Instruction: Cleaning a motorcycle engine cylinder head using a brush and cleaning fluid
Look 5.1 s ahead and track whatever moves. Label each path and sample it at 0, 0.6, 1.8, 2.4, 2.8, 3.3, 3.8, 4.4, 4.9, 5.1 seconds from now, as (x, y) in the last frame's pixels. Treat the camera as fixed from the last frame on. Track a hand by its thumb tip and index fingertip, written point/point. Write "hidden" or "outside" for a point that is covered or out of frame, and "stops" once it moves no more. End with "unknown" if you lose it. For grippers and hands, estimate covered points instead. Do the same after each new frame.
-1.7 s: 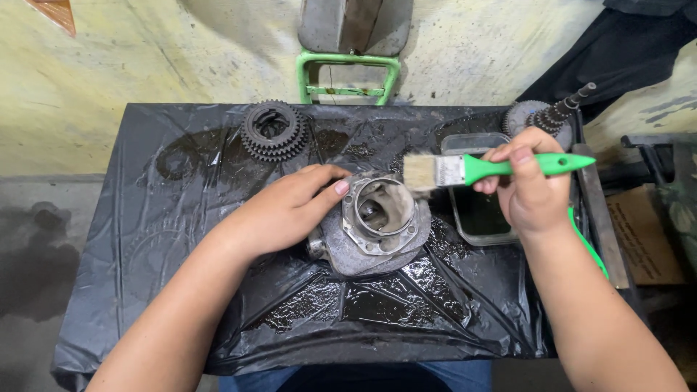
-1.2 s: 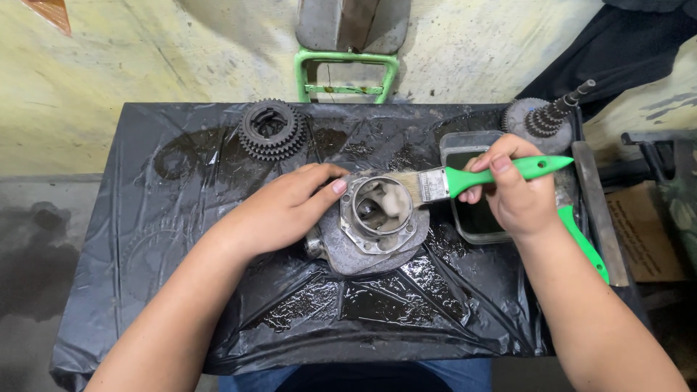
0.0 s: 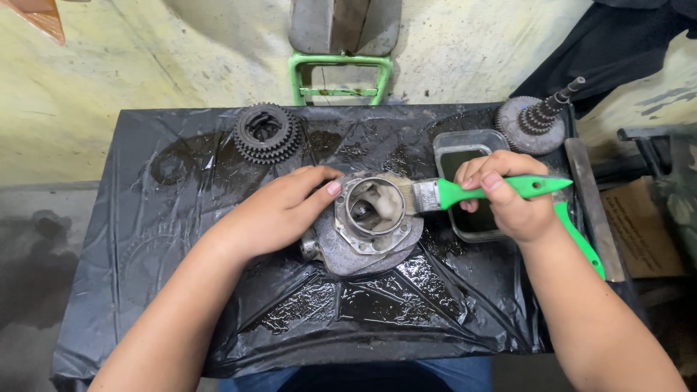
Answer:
green-handled paintbrush with pale bristles: (466, 193) (475, 189) (486, 184) (394, 188) (374, 180) (386, 170) (394, 180) (447, 144) (430, 154) (447, 139)
right hand: (484, 176)/(467, 191) (500, 172)/(483, 186) (520, 194)/(497, 165) (379, 217)/(390, 197) (349, 194)/(372, 178) (372, 179)/(379, 176) (377, 193)/(389, 181) (447, 138)/(449, 129) (423, 148)/(428, 149) (445, 123)/(446, 124)

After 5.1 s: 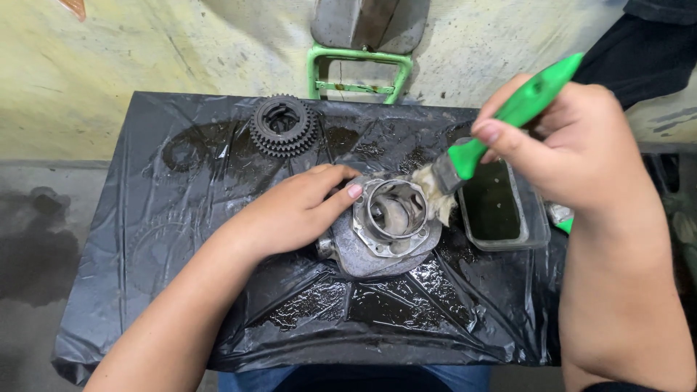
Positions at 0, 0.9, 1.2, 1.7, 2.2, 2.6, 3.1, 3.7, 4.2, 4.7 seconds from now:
green-handled paintbrush with pale bristles: (481, 145) (444, 172) (419, 189) (420, 197) (432, 183) (409, 198) (409, 196) (399, 200) (395, 207) (399, 206)
right hand: (482, 129)/(482, 129) (443, 162)/(450, 122) (427, 191)/(424, 166) (431, 189)/(423, 180) (449, 179)/(441, 165) (417, 206)/(411, 184) (419, 202)/(411, 180) (407, 203)/(398, 171) (402, 213)/(394, 190) (407, 212)/(401, 190)

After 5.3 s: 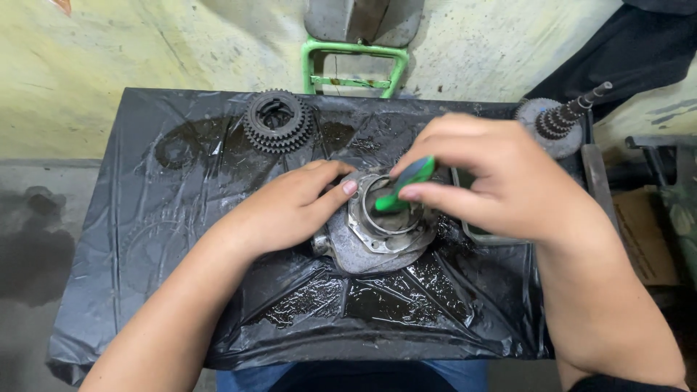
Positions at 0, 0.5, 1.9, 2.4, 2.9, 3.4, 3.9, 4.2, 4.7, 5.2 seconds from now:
green-handled paintbrush with pale bristles: (395, 195) (392, 203) (397, 197) (408, 192) (407, 184) (402, 190) (395, 204) (410, 185) (425, 160) (467, 124)
right hand: (403, 197)/(396, 175) (404, 205)/(393, 188) (402, 200)/(397, 179) (418, 191)/(404, 167) (417, 180)/(404, 156) (411, 190)/(398, 163) (407, 212)/(386, 191) (426, 184)/(412, 159) (444, 140)/(436, 130) (525, 78)/(509, 72)

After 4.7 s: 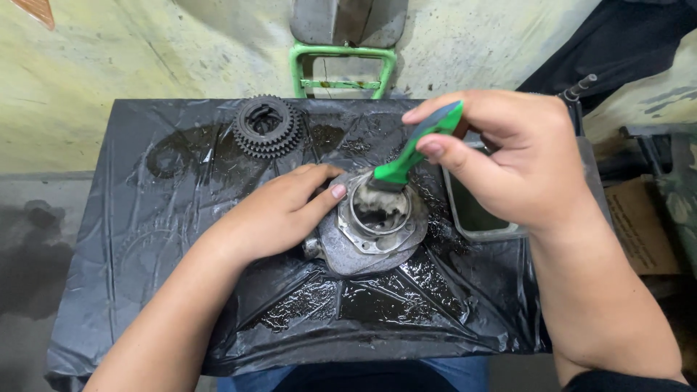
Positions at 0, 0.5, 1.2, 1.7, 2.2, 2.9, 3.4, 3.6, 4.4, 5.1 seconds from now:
green-handled paintbrush with pale bristles: (406, 160) (448, 123) (418, 165) (425, 182) (451, 171) (453, 165) (456, 157) (479, 145) (426, 177) (456, 175)
right hand: (424, 139)/(417, 130) (499, 75)/(486, 69) (467, 132)/(444, 132) (427, 152)/(432, 169) (478, 93)/(475, 136) (460, 108)/(461, 142) (480, 92)/(474, 125) (534, 65)/(522, 100) (436, 164)/(434, 173) (487, 149)/(475, 156)

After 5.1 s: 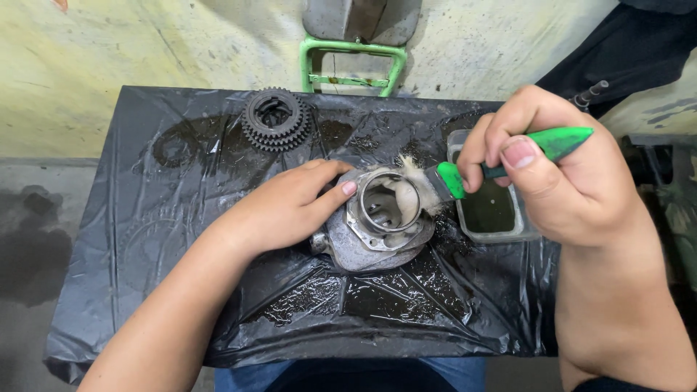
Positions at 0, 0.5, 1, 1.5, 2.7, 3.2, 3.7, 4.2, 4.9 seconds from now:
green-handled paintbrush with pale bristles: (475, 174) (479, 175) (493, 157) (476, 178) (475, 147) (449, 141) (482, 125) (478, 143) (481, 140)
left hand: (351, 188)/(355, 177) (352, 188)/(356, 176) (353, 188)/(356, 176) (352, 189)/(355, 177) (345, 168)/(356, 161) (346, 155)/(361, 149) (375, 120)/(393, 130) (366, 130)/(379, 136) (367, 134)/(379, 144)
right hand: (509, 149)/(493, 156) (514, 148)/(499, 157) (534, 135)/(533, 124) (501, 157)/(478, 148) (512, 106)/(489, 121) (465, 99)/(464, 114) (506, 70)/(501, 99) (478, 101)/(489, 123) (495, 82)/(496, 106)

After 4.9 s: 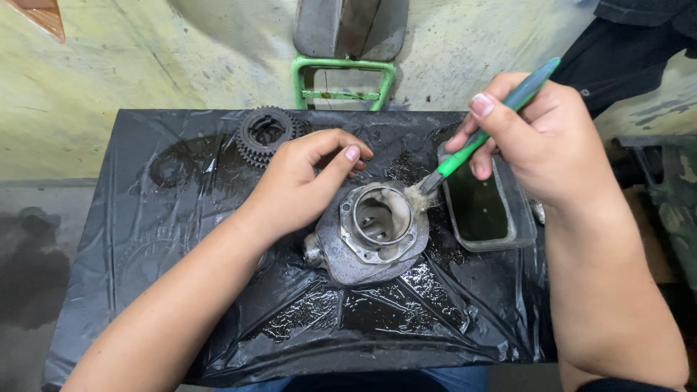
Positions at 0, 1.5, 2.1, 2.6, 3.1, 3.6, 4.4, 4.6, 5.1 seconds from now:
green-handled paintbrush with pale bristles: (465, 154) (470, 157) (448, 173) (465, 166) (421, 192) (390, 231) (421, 218) (456, 220) (463, 185)
left hand: (356, 151)/(368, 159) (354, 150)/(365, 154) (353, 150)/(366, 151) (353, 150)/(366, 152) (351, 149)/(365, 148) (349, 146)/(363, 145) (341, 152)/(354, 133) (345, 154)/(353, 136) (356, 155)/(357, 149)
right hand: (474, 98)/(477, 121) (489, 113)/(485, 130) (442, 136)/(446, 160) (477, 113)/(477, 142) (430, 170)/(427, 170) (387, 236)/(369, 209) (476, 216)/(434, 197) (522, 207)/(467, 176) (510, 190)/(482, 165)

